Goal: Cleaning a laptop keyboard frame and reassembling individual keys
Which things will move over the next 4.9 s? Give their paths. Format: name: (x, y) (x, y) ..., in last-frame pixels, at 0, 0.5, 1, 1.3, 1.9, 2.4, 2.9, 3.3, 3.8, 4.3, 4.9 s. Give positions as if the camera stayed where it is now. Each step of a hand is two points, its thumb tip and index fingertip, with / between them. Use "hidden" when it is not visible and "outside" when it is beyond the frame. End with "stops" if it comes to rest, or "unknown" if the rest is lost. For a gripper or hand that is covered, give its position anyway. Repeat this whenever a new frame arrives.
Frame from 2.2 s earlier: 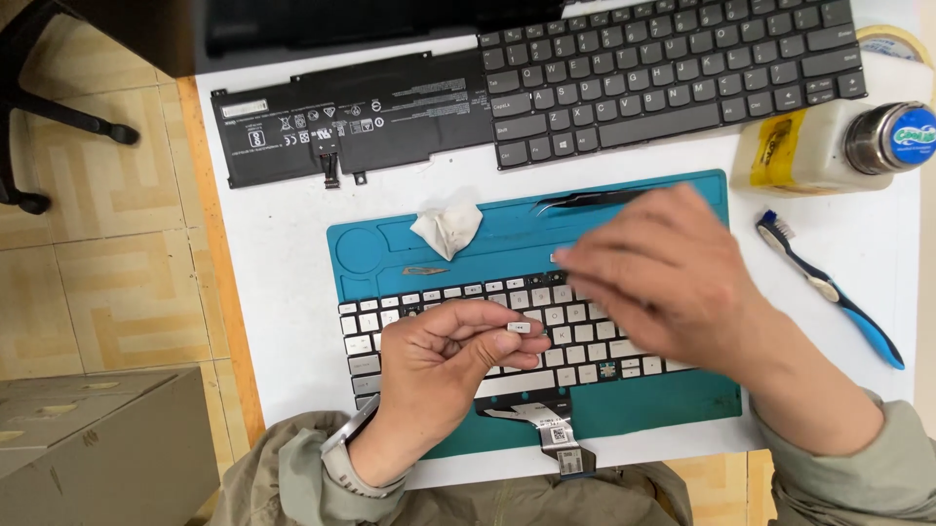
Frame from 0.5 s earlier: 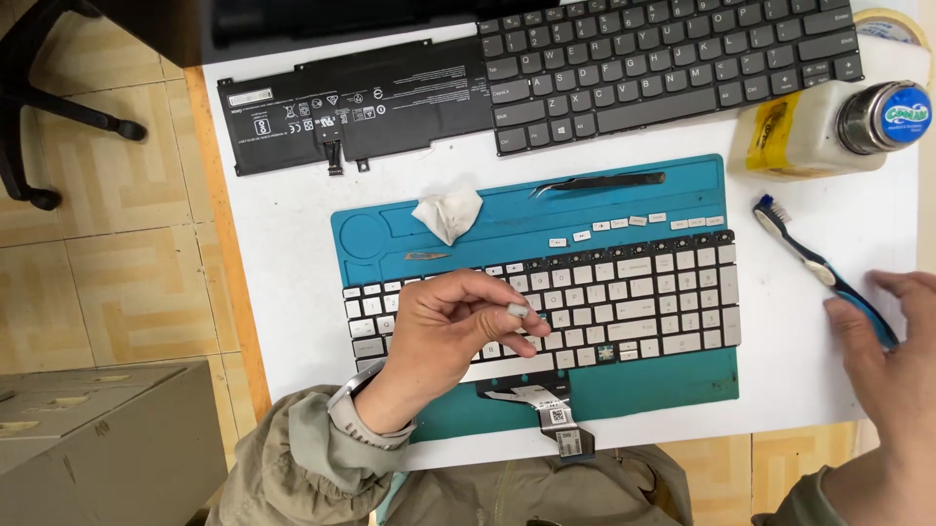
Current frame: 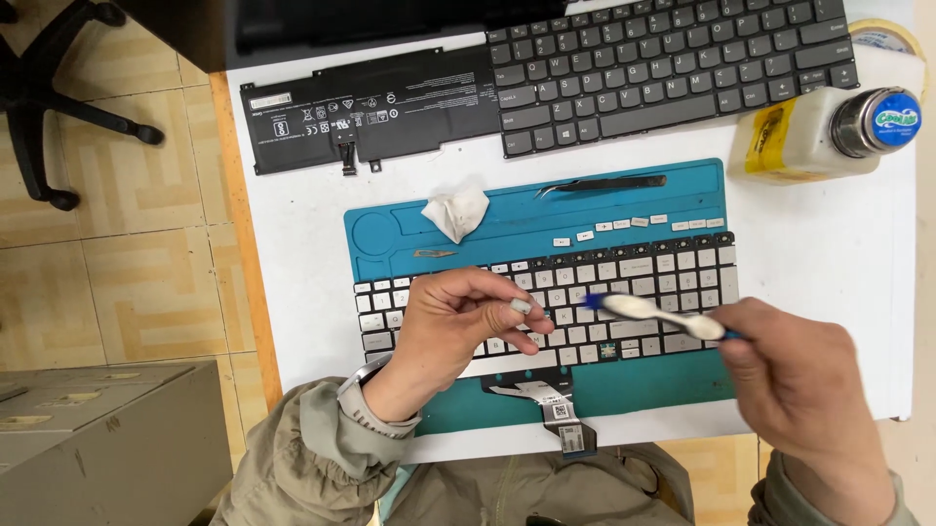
small silver keycap: (521, 305) (518, 294) (485, 227) (491, 311) hidden hidden (509, 246) (512, 255) (511, 254) (511, 256) (518, 263)
blue and white toothbrush: (714, 330) (695, 324) (662, 221) (652, 211) (678, 206) (681, 211) (651, 236) (647, 242) (653, 247) (642, 251) (661, 238)
left hand: (523, 312)/(526, 301) (523, 301)/(523, 293) (488, 232)/(489, 227) (467, 214)/(468, 212) (498, 330)/(481, 320) (481, 332)/(489, 330) (515, 256)/(511, 227) (511, 265)/(508, 239) (510, 261)/(508, 237) (508, 263)/(509, 242) (514, 271)/(510, 248)
right hand: (726, 343)/(707, 326) (729, 331)/(722, 317) (705, 220)/(692, 223) (685, 223)/(672, 213) (705, 216)/(698, 217) (708, 223)/(704, 222) (677, 244)/(666, 241) (673, 244)/(670, 239) (679, 247)/(676, 247) (666, 253)/(661, 250) (690, 239)/(683, 236)

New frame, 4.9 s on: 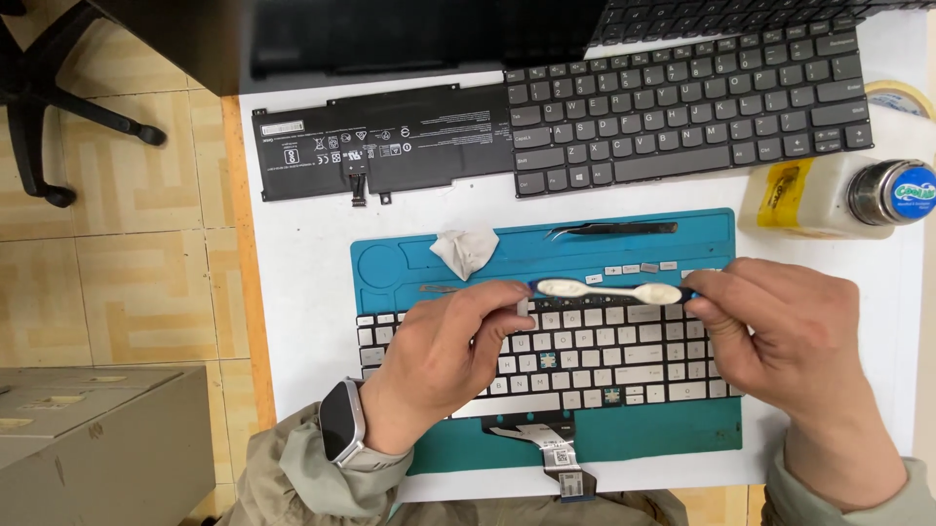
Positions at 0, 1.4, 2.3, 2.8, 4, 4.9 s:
small silver keycap: (522, 307) (523, 303) (499, 285) (497, 274) (500, 289) (515, 280)
blue and white toothbrush: (670, 294) (680, 293) (670, 297) (643, 302) (631, 300) (641, 294)
left hand: (518, 315)/(516, 293) (517, 305)/(537, 291) (495, 294)/(495, 293) (444, 282)/(498, 249) (447, 304)/(500, 258) (444, 297)/(503, 260)
right hand: (698, 292)/(690, 287) (702, 295)/(691, 284) (698, 299)/(688, 290) (675, 309)/(668, 295) (675, 309)/(666, 302) (681, 300)/(675, 287)

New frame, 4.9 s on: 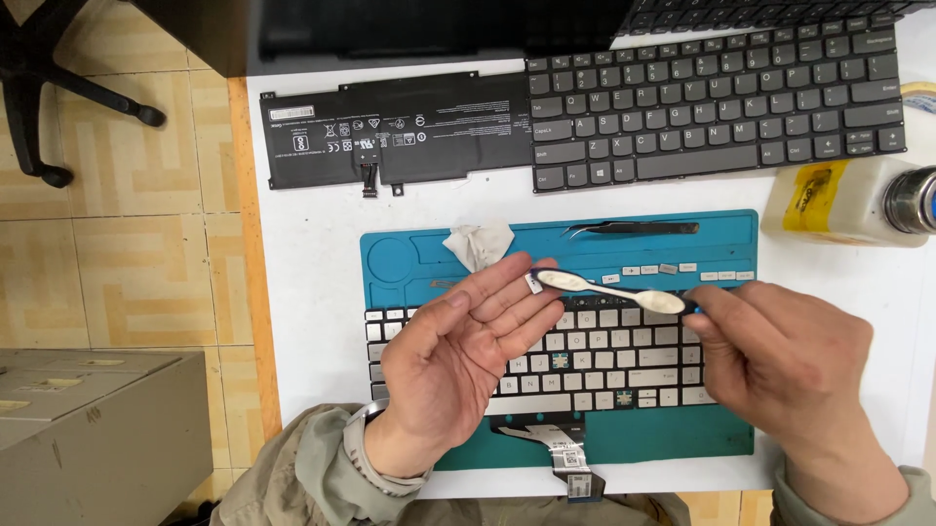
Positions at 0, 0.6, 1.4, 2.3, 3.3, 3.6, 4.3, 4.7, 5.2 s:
small silver keycap: (534, 283) (533, 298) (531, 298) hidden (556, 346) (568, 346) (678, 270) (731, 249) (573, 289)
blue and white toothbrush: (671, 304) (699, 303) (708, 287) (880, 340) (872, 333) stops
black curved tweezers: (632, 228) (632, 228) (632, 228) (632, 228) (632, 228) (632, 228) (632, 228) (631, 204) (484, 382)
left hand: (461, 299)/(522, 262) (520, 310)/(528, 272) (521, 305)/(527, 279) (474, 300)/(467, 275) (549, 338)/(541, 293) (569, 362)/(577, 318) (591, 263)/(579, 235) (597, 214)/(597, 222) (440, 372)/(411, 369)
right hand: (705, 309)/(697, 294) (731, 307)/(715, 296) (739, 289)/(731, 281) (890, 349)/(896, 338) (571, 353)/(569, 342) (585, 353)/(584, 337) (692, 268)/(691, 259) (738, 250)/(746, 242) (577, 281)/(581, 279)

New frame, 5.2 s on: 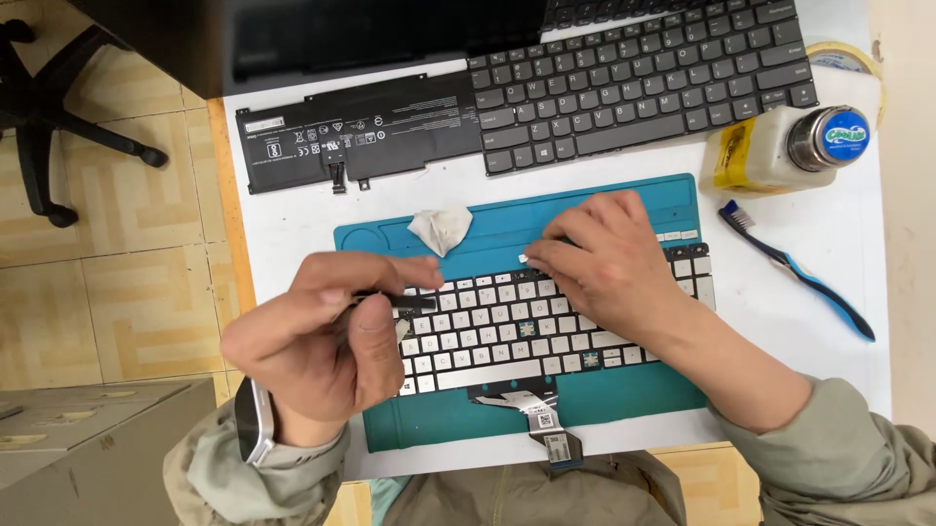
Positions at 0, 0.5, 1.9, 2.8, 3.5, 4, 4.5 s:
small silver keycap: (524, 259) (509, 242) (515, 240) (458, 275) (520, 276) (511, 279) (506, 275)
blue and white toothbrush: (796, 269) (796, 269) (796, 269) (796, 269) (796, 269) (796, 269) (825, 301)
black curved tweezers: (398, 302) (415, 279) (486, 249) (426, 286) (482, 284) (475, 286) (474, 284)
crumpled white tissue: (440, 228) (440, 228) (440, 228) (483, 213) (567, 233) (520, 218) (520, 218)
left hand: (369, 306)/(337, 296) (405, 301)/(437, 240) (475, 247)/(480, 245) (407, 289)/(419, 280) (459, 292)/(475, 280) (431, 299)/(467, 281) (434, 292)/(468, 278)
right hand: (528, 252)/(531, 250) (514, 234)/(512, 234) (647, 228)/(638, 219) (511, 220)/(515, 218) (584, 237)/(583, 232) (827, 263)/(828, 218) (842, 310)/(830, 296)

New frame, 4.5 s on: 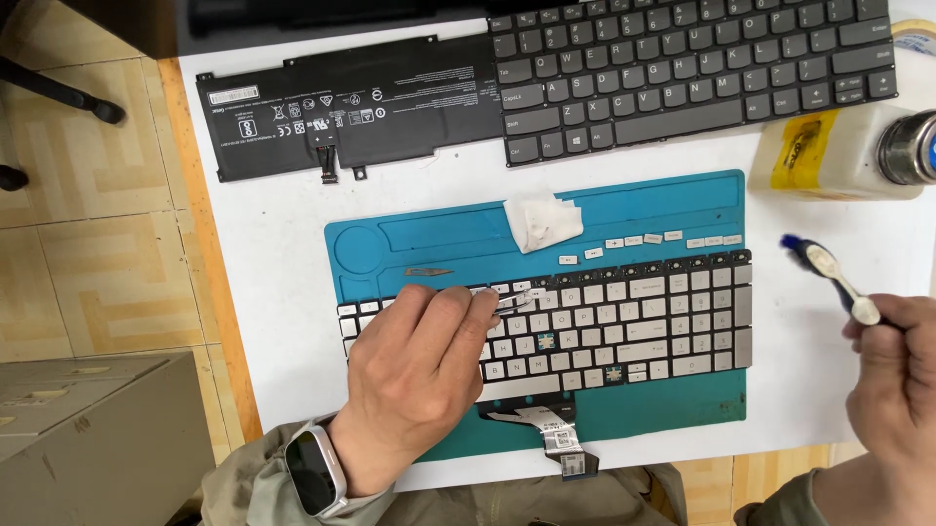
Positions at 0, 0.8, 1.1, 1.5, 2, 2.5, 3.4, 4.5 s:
blue and white toothbrush: (867, 313) (665, 291) (671, 291) (701, 285) (688, 289) (672, 291) stops
left hand: (447, 313)/(486, 294) (446, 302)/(485, 284) (478, 297)/(482, 287) (477, 298)/(480, 289) (467, 303)/(478, 288) (472, 307)/(476, 290) (431, 314)/(477, 297) (458, 309)/(475, 299)
right hand: (883, 323)/(868, 305) (692, 286)/(672, 273) (704, 284)/(675, 273) (723, 283)/(706, 269) (706, 283)/(681, 272) (684, 286)/(661, 274) (701, 282)/(676, 273) (690, 285)/(671, 272)

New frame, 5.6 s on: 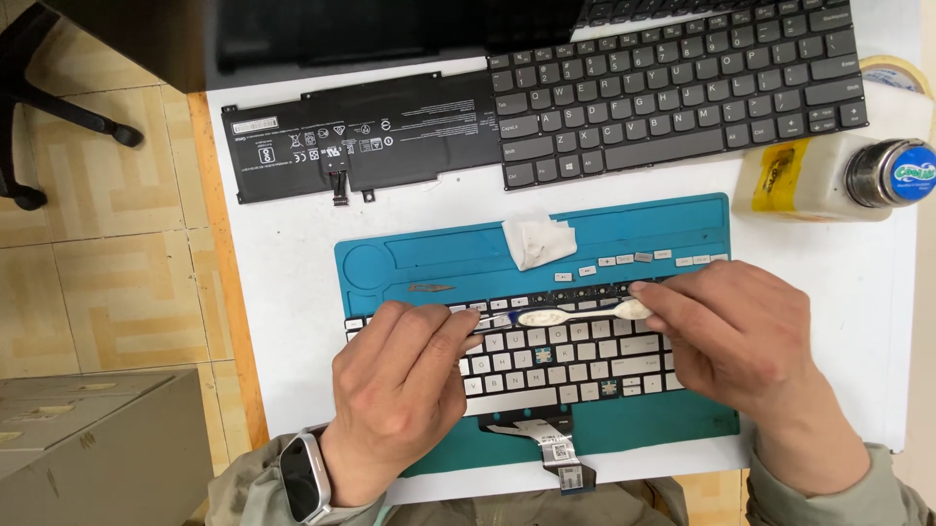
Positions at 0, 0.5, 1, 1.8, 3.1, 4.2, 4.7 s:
blue and white toothbrush: (643, 308) (698, 294) (672, 325) (703, 330) (834, 305) hidden (827, 393)
black curved tweezers: (477, 323) (472, 323) (482, 323) (474, 318) (470, 316) (457, 312) (459, 314)
crumpled white tissue: (538, 241) (538, 241) (538, 241) (538, 241) (538, 241) (543, 228) (520, 313)
left hand: (446, 325)/(469, 313) (448, 319)/(465, 312) (467, 317)/(479, 314) (468, 314)/(477, 308) (464, 311)/(473, 305) (453, 308)/(460, 304) (450, 307)/(460, 303)
right hand: (663, 301)/(643, 294) (711, 290)/(695, 274) (676, 319)/(656, 301) (700, 310)/(683, 296) (824, 286)/(823, 278) (558, 226)/(569, 230) (524, 309)/(535, 312)

